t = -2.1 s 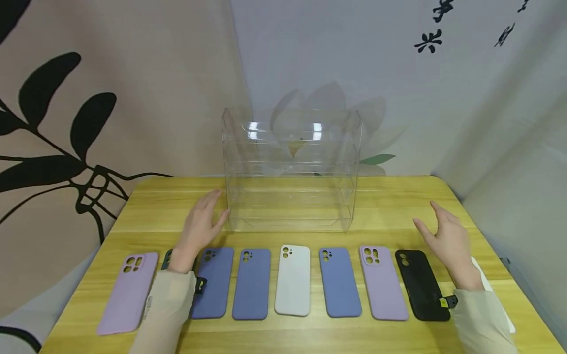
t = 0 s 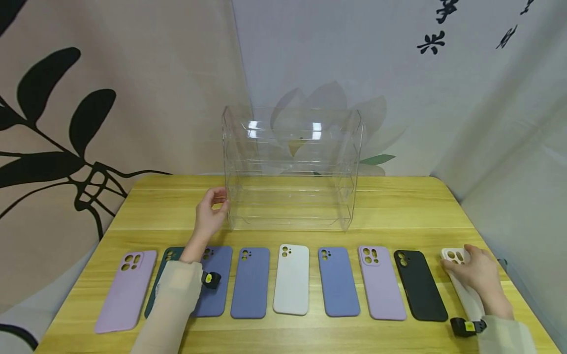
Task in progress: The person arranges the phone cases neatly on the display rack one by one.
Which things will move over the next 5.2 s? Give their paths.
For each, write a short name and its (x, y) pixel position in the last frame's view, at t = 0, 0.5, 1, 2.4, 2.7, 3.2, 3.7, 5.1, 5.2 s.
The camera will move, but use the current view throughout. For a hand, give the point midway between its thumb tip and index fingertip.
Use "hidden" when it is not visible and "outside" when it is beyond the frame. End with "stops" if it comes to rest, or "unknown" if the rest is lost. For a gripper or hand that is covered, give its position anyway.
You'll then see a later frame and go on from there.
cream white phone case: (468, 287) (457, 268) (432, 247) (367, 201) (342, 189) (303, 162) (270, 135) (246, 136) (244, 136)
right hand: (450, 253) (440, 235) (416, 214) (349, 174) (326, 161) (288, 134) (260, 106) (236, 109) (235, 109)

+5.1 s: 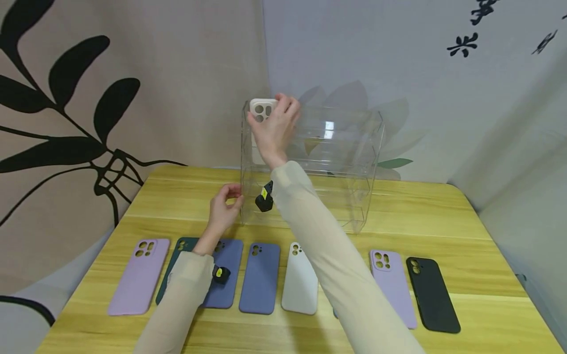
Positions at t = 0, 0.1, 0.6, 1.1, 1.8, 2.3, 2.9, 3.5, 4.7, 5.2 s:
right hand: (257, 104) (256, 105) (257, 105) (265, 111) (281, 135) (299, 161) (335, 198) (376, 228) (417, 265) (419, 268)

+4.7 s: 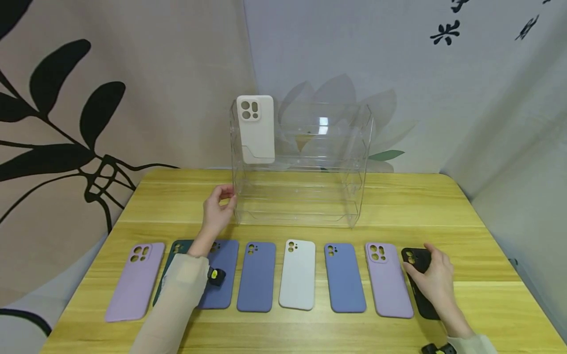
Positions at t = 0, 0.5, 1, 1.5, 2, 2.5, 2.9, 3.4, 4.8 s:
black phone case: (426, 283) (426, 283) (427, 283) (426, 278) (418, 259) (405, 235) (394, 214) (371, 189) (306, 127)
right hand: (411, 255) (413, 258) (415, 258) (416, 254) (410, 235) (397, 213) (387, 194) (363, 168) (302, 104)

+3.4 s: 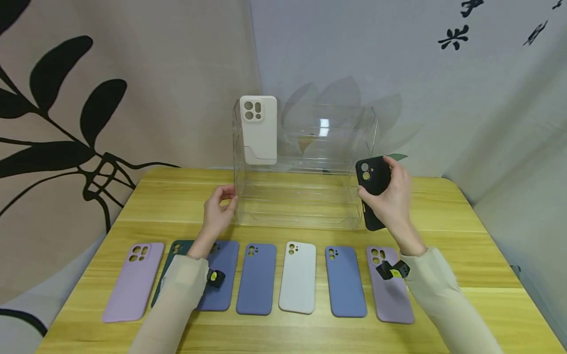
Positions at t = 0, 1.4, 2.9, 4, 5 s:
black phone case: (375, 194) (311, 129) (301, 134) stops
right hand: (367, 172) (307, 106) (297, 113) (297, 114) (304, 141)

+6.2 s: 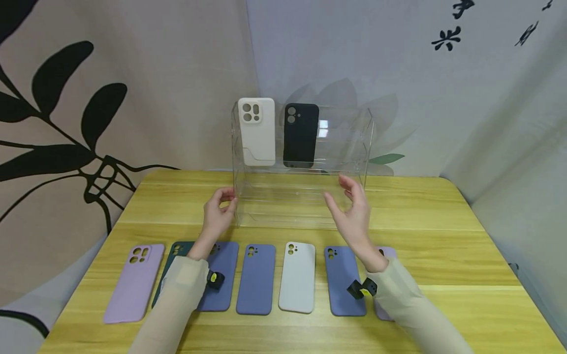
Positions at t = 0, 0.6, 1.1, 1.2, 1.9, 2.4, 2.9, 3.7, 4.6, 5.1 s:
lilac phone case: (387, 283) (387, 283) (387, 283) (387, 283) (387, 283) (387, 283) (389, 281) (388, 281) (390, 268) (388, 257)
right hand: (327, 186) (335, 206) (344, 224) (348, 228) (365, 246) (368, 249) (375, 252) (375, 255) (377, 241) (377, 230)

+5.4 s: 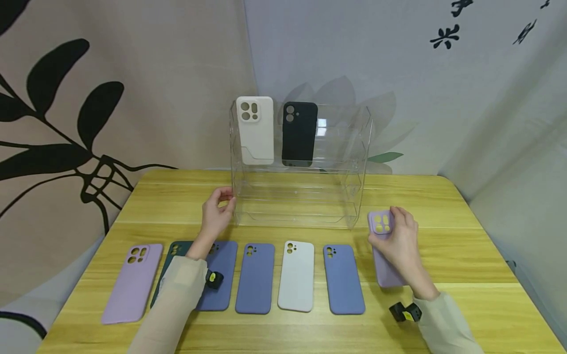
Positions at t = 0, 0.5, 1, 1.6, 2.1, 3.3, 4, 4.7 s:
lilac phone case: (387, 249) (384, 237) (375, 225) (363, 209) (351, 192) (343, 117) (342, 119) (340, 129)
right hand: (377, 221) (374, 210) (366, 200) (353, 184) (344, 166) (341, 90) (339, 95) (338, 106)

